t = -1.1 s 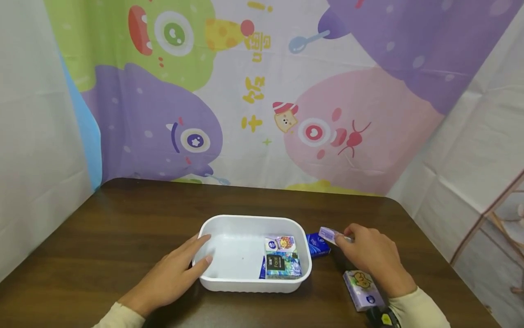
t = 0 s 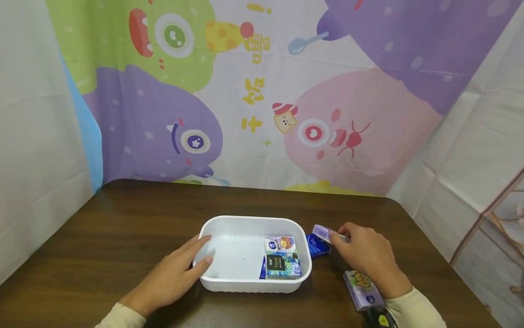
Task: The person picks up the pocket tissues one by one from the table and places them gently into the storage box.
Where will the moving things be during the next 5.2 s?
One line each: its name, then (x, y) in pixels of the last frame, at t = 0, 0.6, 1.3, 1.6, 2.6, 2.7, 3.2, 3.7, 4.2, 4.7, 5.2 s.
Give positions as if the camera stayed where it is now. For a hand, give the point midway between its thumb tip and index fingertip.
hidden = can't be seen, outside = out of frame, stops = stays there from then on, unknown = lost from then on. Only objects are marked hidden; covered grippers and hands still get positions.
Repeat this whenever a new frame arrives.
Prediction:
purple tissue pack with white and red cartoon: (328, 234) (326, 233) (326, 232) (325, 232) (323, 232) (323, 232) (318, 230) (314, 228) (310, 227) (303, 226) (294, 228)
right hand: (328, 230) (327, 227) (327, 227) (326, 227) (324, 226) (324, 226) (320, 225) (317, 225) (313, 224) (305, 223) (297, 226)

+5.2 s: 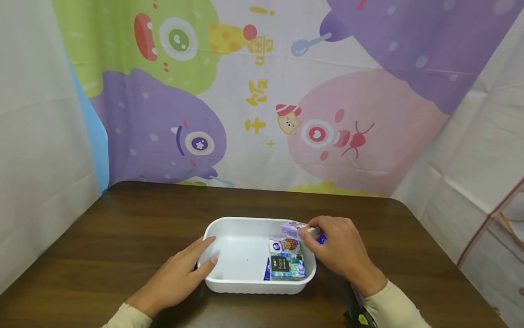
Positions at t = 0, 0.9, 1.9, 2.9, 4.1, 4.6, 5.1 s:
purple tissue pack with white and red cartoon: (298, 230) (289, 233) (285, 235) (282, 235) (285, 235) stops
right hand: (301, 227) (292, 229) (286, 229) (284, 230) (288, 231) stops

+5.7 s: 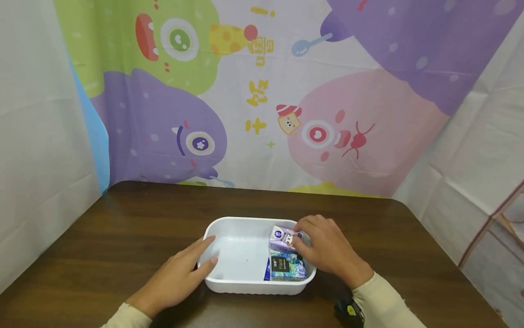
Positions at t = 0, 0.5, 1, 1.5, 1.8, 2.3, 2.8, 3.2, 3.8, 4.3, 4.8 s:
right hand: (290, 232) (291, 231) (293, 232) (295, 234) (297, 234) (302, 238) (305, 243) (310, 246) (312, 253) (317, 259) (319, 265)

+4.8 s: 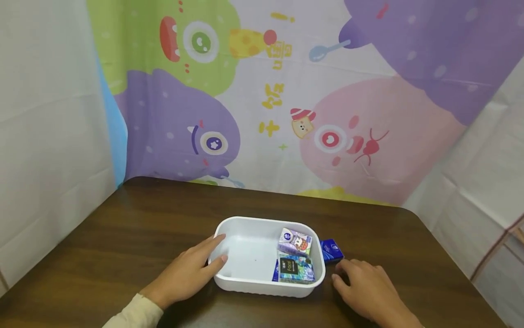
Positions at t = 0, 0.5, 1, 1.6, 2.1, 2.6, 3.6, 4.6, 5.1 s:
right hand: (328, 269) (330, 271) (333, 274) (342, 277) (349, 277) (355, 278) stops

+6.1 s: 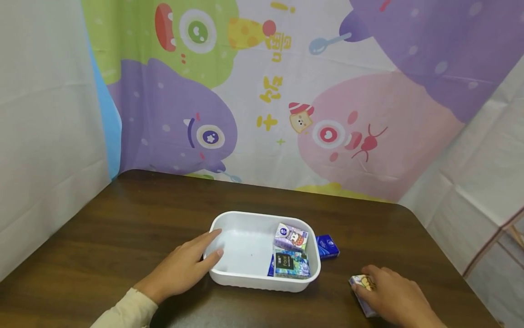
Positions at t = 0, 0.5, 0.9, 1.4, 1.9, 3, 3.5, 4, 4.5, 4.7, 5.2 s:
purple tissue pack with yellow cartoon: (367, 294) (362, 292) (358, 290) (353, 290) (349, 283) (335, 274) (334, 268) (334, 262) (334, 256) (332, 254) (327, 244)
right hand: (348, 272) (346, 270) (341, 269) (337, 268) (335, 263) (322, 251) (322, 246) (323, 242) (324, 237) (323, 236) (317, 227)

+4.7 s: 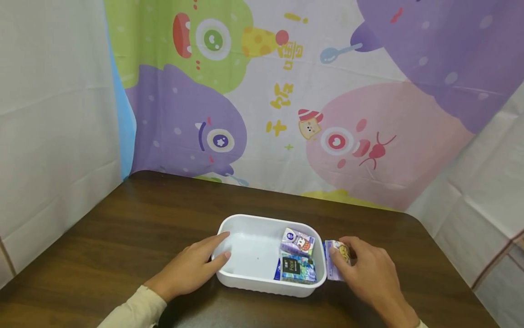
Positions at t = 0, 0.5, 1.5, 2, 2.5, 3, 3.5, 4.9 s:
purple tissue pack with yellow cartoon: (339, 260) (333, 249) (324, 244) (320, 244) (315, 244) (309, 244) (304, 244) (293, 244)
right hand: (329, 241) (324, 232) (316, 227) (312, 227) (308, 227) (303, 226) (298, 227) (292, 228)

